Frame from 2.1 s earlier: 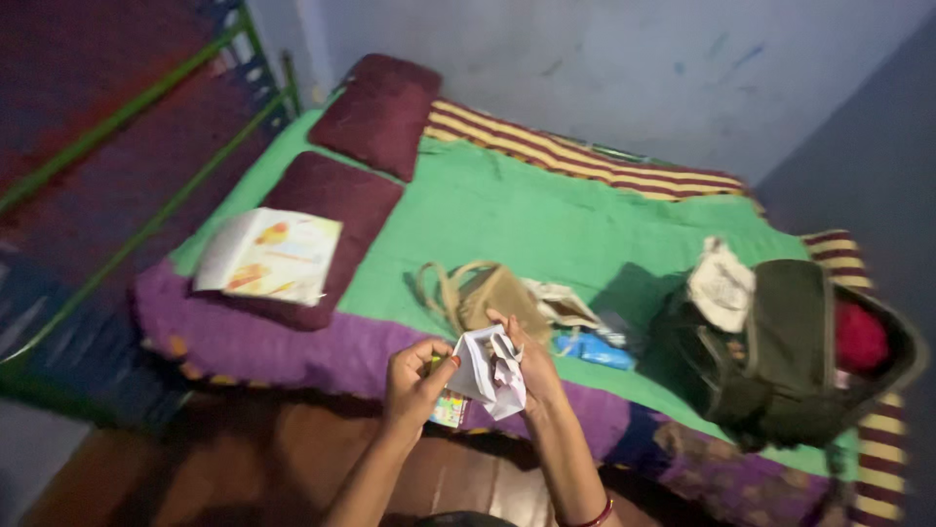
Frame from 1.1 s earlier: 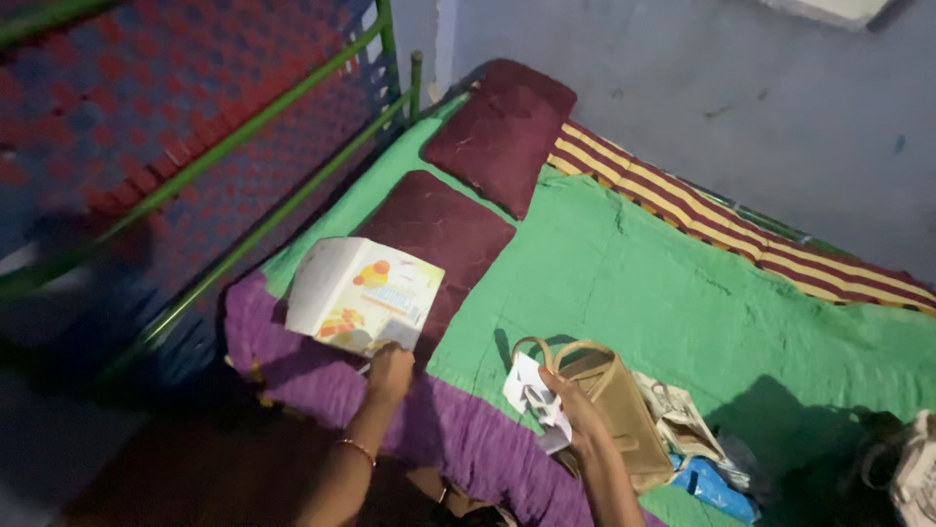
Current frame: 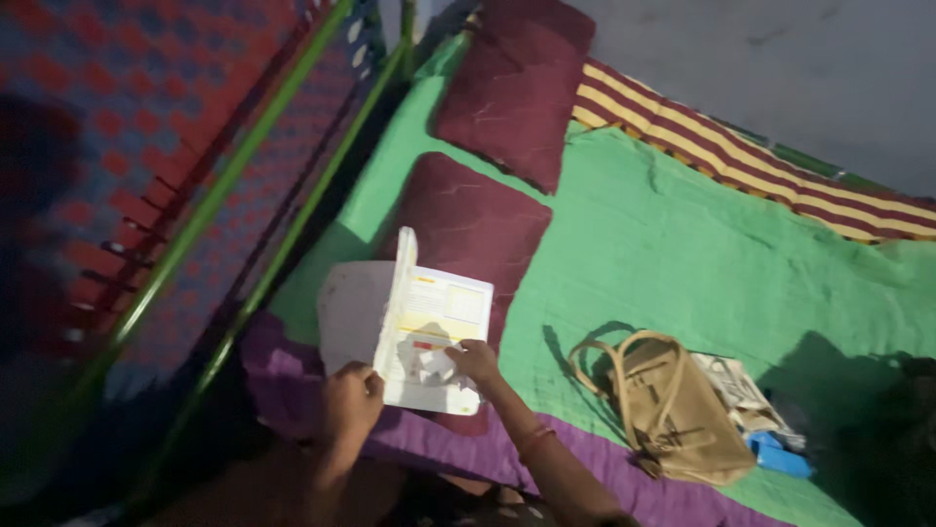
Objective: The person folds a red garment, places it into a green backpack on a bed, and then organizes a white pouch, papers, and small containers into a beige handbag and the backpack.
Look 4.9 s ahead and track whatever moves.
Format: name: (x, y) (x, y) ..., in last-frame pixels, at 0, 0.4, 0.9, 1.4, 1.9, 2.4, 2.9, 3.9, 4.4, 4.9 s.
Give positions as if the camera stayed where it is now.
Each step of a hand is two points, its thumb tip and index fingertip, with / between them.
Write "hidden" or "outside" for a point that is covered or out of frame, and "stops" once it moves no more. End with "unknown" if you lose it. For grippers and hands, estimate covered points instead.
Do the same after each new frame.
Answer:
folded white papers: (434, 363) (440, 365) (448, 368) (455, 371) hidden hidden hidden hidden hidden hidden
small yellow and blue packet: hidden hidden hidden hidden hidden (448, 399) (545, 473) outside outside outside
white book with orange circles: (405, 331) (392, 329) (387, 349) (378, 332) (385, 340) (374, 332) (374, 332) hidden hidden hidden
white patterned pouch with handles: (736, 392) (736, 392) (736, 392) (736, 392) (736, 392) (736, 392) (736, 392) (736, 392) (709, 402) (814, 445)
left hand: (373, 376)/(372, 376) (423, 394)/(419, 392) (436, 407)/(431, 408) (409, 391)/(402, 393) (457, 415)/(450, 407) (445, 397)/(469, 373) (535, 469)/(561, 450) (713, 484)/(713, 472) (700, 442)/(698, 419) (782, 429)/(799, 425)
right hand: (450, 349)/(454, 356) (450, 314)/(430, 320) (462, 375)/(464, 342) (468, 386)/(475, 378) (469, 375)/(464, 353) (500, 400)/(505, 386) (546, 479)/(555, 465) outside outside outside

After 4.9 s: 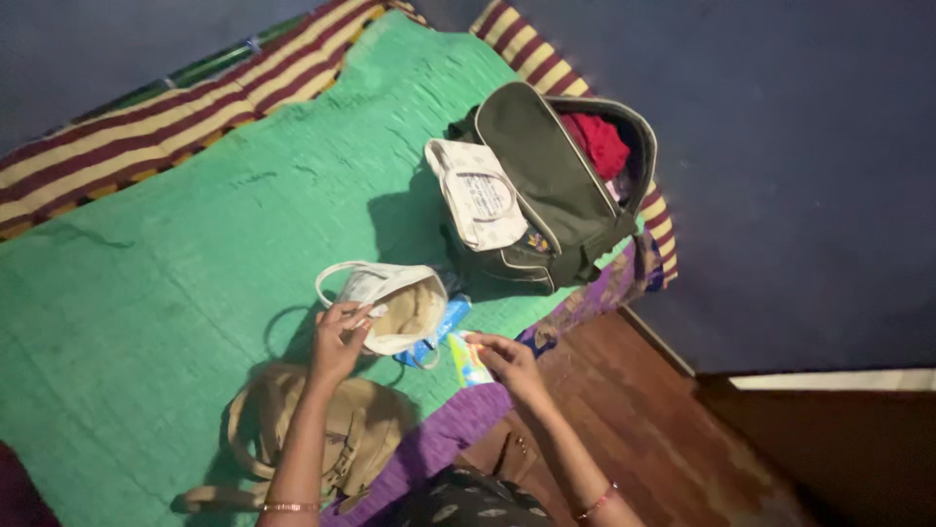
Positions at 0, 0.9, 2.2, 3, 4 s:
white patterned pouch with handles: (392, 307) (470, 350) (481, 355) (541, 317) (527, 329)
left hand: (367, 327)/(370, 309) (399, 408)/(416, 366) (484, 328)/(495, 303) (499, 290)/(469, 269) (538, 321)/(530, 323)
right hand: (480, 351)/(469, 340) (537, 369)/(534, 313) (544, 288)/(553, 269) (557, 267)/(525, 261) (530, 295)/(529, 311)

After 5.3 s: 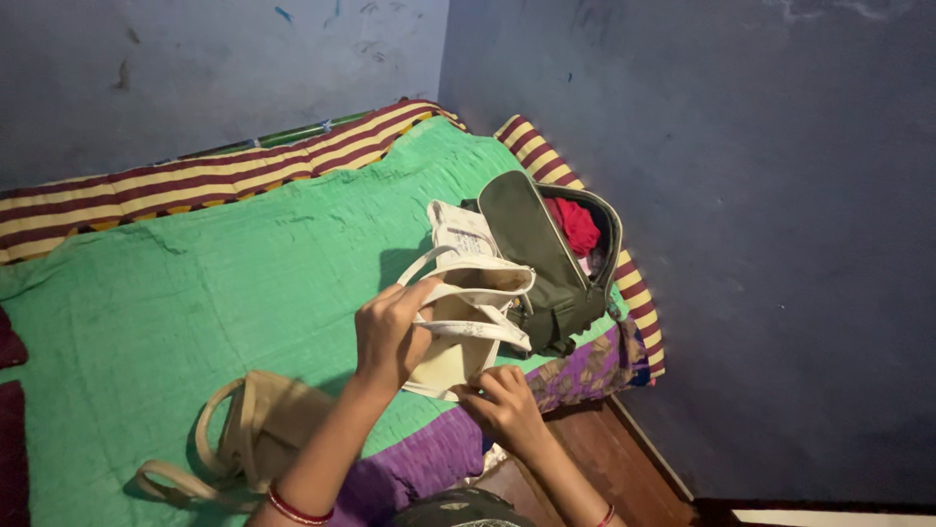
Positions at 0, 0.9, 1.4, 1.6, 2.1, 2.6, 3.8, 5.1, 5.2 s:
white patterned pouch with handles: (459, 329) (493, 375) (479, 393) (473, 399) (469, 394) (505, 377) (373, 327) stops
beige handbag: (290, 436) (290, 436) (290, 436) (290, 436) (290, 436) (293, 441) (300, 428) (450, 425) (456, 422)
left hand: (425, 309)/(438, 280) (486, 353)/(484, 341) (485, 375)/(482, 364) (470, 385)/(463, 378) (386, 382)/(383, 377) (303, 445)/(298, 451) (277, 421)/(284, 449) (338, 313)/(332, 338) (344, 327)/(338, 342)
right hand: (466, 401)/(461, 390) (509, 333)/(508, 343) (492, 350)/(494, 360) (486, 356)/(487, 357) (521, 353)/(514, 357) (513, 347)/(513, 347) (432, 396)/(425, 392) (519, 404)/(518, 395) (522, 409)/(522, 397)

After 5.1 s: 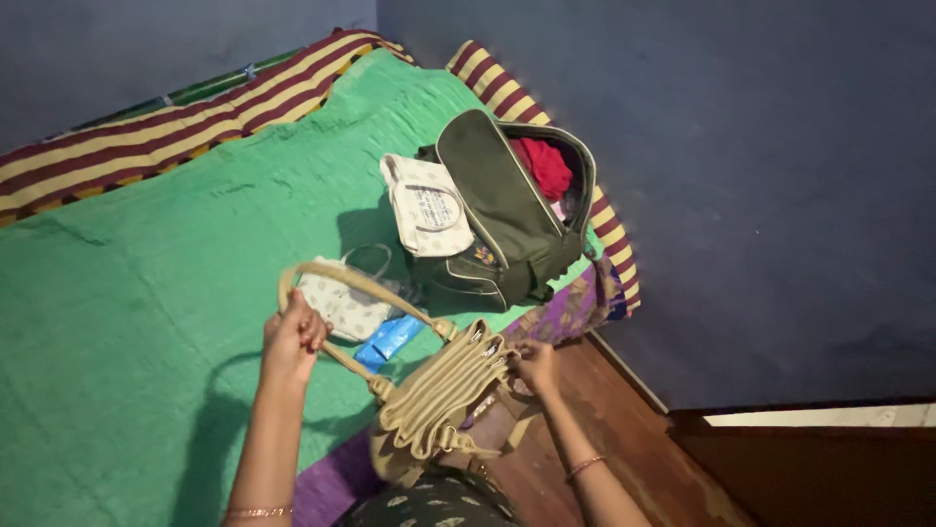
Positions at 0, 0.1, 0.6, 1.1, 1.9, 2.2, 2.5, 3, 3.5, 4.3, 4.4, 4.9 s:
beige handbag: (443, 398) (449, 390) (475, 406) (452, 377) (436, 378) (432, 383) (433, 383) (448, 366) (441, 367) (431, 385) stops
left hand: (302, 301)/(301, 327) (312, 308)/(308, 324) (445, 406)/(438, 401) (436, 356)/(429, 354) (427, 365)/(422, 364) (425, 364)/(419, 365) (423, 366)/(417, 368) (421, 367)/(418, 367) (417, 358)/(409, 361) (386, 368)/(387, 369) (385, 366)/(385, 367) (398, 379)/(393, 373)
right hand: (508, 356)/(506, 347) (511, 360)/(510, 348) (508, 364)/(506, 352) (509, 339)/(510, 325) (477, 346)/(477, 343) (484, 350)/(483, 348) (481, 351)/(481, 351) (418, 404)/(418, 404) (393, 443)/(391, 434) (439, 436)/(434, 401) (440, 430)/(435, 392) (414, 403)/(401, 376)

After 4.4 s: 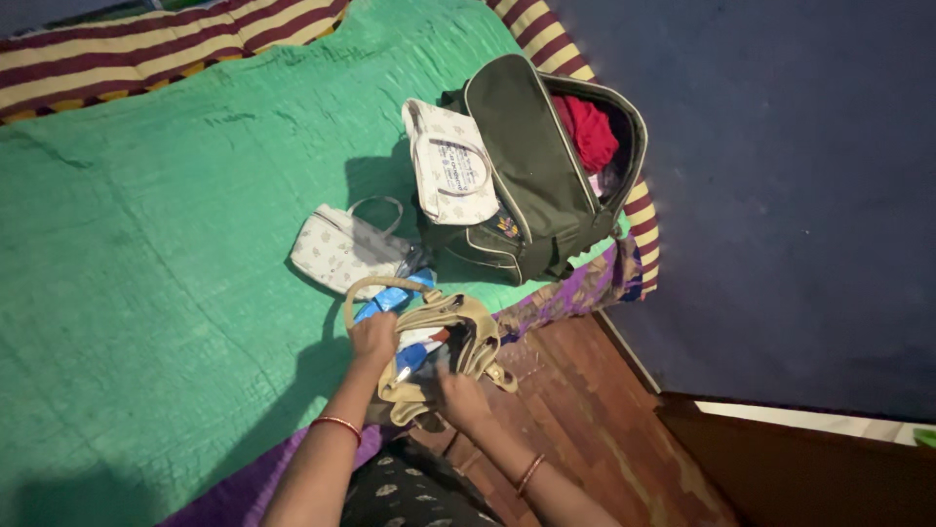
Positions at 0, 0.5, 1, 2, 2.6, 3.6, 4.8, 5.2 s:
beige handbag: (437, 357) (436, 356) (434, 363) (356, 356) (338, 334) (306, 349) (411, 338) (567, 173)
red, white and blue packets: (420, 347) (439, 344) (462, 371) (432, 275) stops
small clear container: hidden hidden hidden hidden (448, 360) hidden hidden (335, 291)
small dark brown container: hidden hidden hidden hidden (419, 351) hidden hidden (426, 315)
left hand: (390, 329)/(390, 330) (403, 345)/(399, 338) (401, 350)/(398, 349) (326, 326)/(323, 318) (295, 315)/(288, 305) (274, 325)/(266, 327) (381, 291)/(379, 292) (541, 123)/(526, 134)
right hand: (442, 402)/(440, 363) (418, 370)/(406, 342) (472, 388)/(457, 374) (345, 370)/(319, 350) (462, 336)/(456, 318) (386, 301)/(395, 278) (506, 279)/(494, 260) (664, 88)/(659, 66)

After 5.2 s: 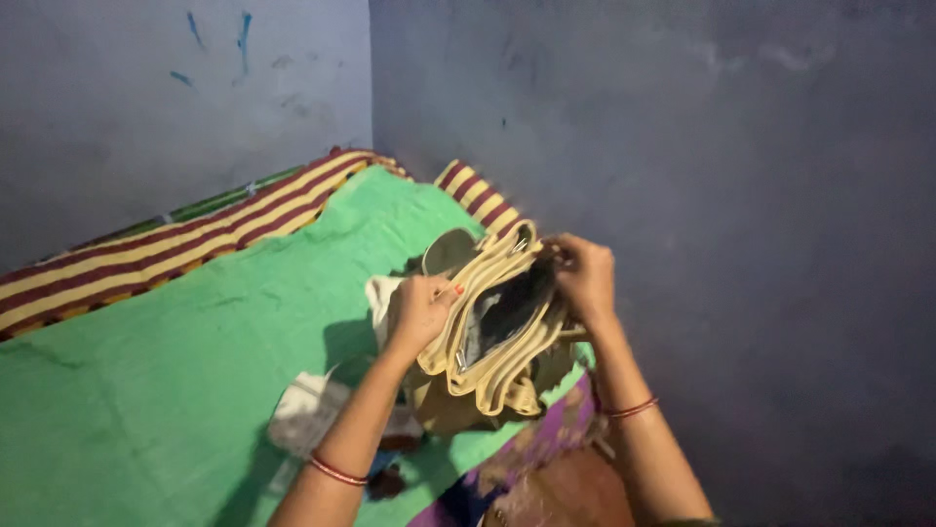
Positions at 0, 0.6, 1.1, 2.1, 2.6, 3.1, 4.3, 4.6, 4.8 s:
beige handbag: (490, 329) (495, 323) (489, 334) (509, 316) (494, 326) (497, 328) (501, 330) (486, 332) (486, 330)
left hand: (461, 290)/(452, 298) (474, 297)/(461, 302) (471, 306)/(464, 304) (498, 265)/(486, 270) (452, 276)/(453, 276) (454, 292)/(455, 279) (473, 308)/(473, 304) (443, 325)/(436, 324) (443, 318)/(438, 318)
right hand: (555, 254)/(547, 238) (504, 256)/(507, 238) (509, 268)/(511, 263) (450, 379)/(457, 378) (515, 340)/(502, 328) (507, 348)/(527, 348) (514, 347)/(505, 338) stops

